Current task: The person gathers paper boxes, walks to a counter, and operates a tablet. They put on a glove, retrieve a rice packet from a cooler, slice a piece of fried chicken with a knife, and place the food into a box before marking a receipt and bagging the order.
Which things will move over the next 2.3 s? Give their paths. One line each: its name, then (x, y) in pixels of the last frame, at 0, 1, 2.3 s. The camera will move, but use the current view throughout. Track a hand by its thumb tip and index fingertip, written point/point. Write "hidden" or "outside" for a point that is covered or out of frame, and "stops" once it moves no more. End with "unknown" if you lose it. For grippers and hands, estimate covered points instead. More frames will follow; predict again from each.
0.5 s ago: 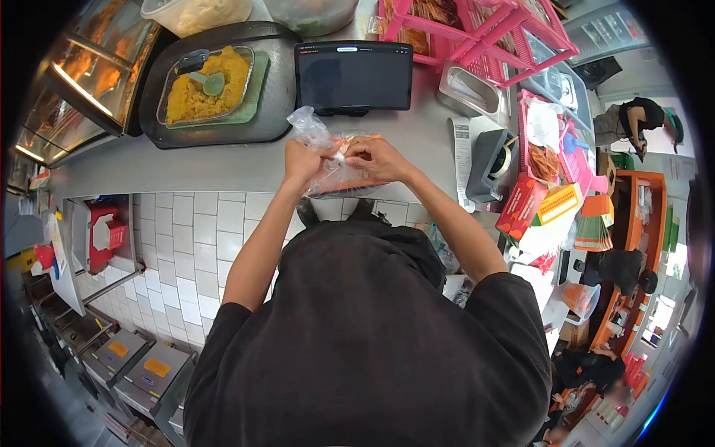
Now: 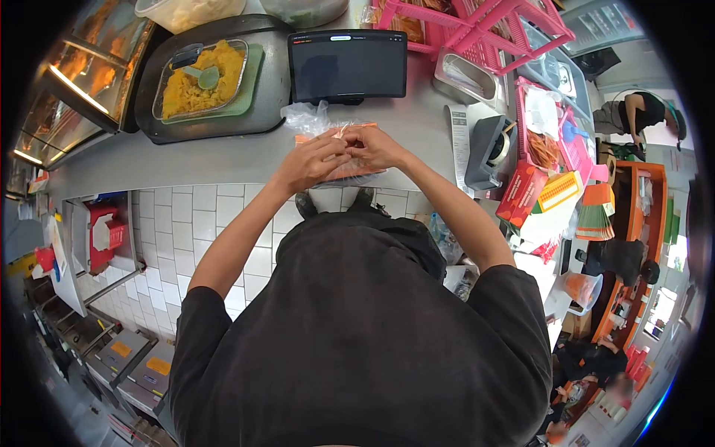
orange food box in clear plastic bag: (337, 154) (348, 149) (360, 149)
left hand: (338, 163)/(349, 157) (343, 150)/(341, 145) (458, 118)/(456, 117)
right hand: (343, 154)/(342, 148) (351, 146)/(353, 141) (479, 189)/(475, 191)

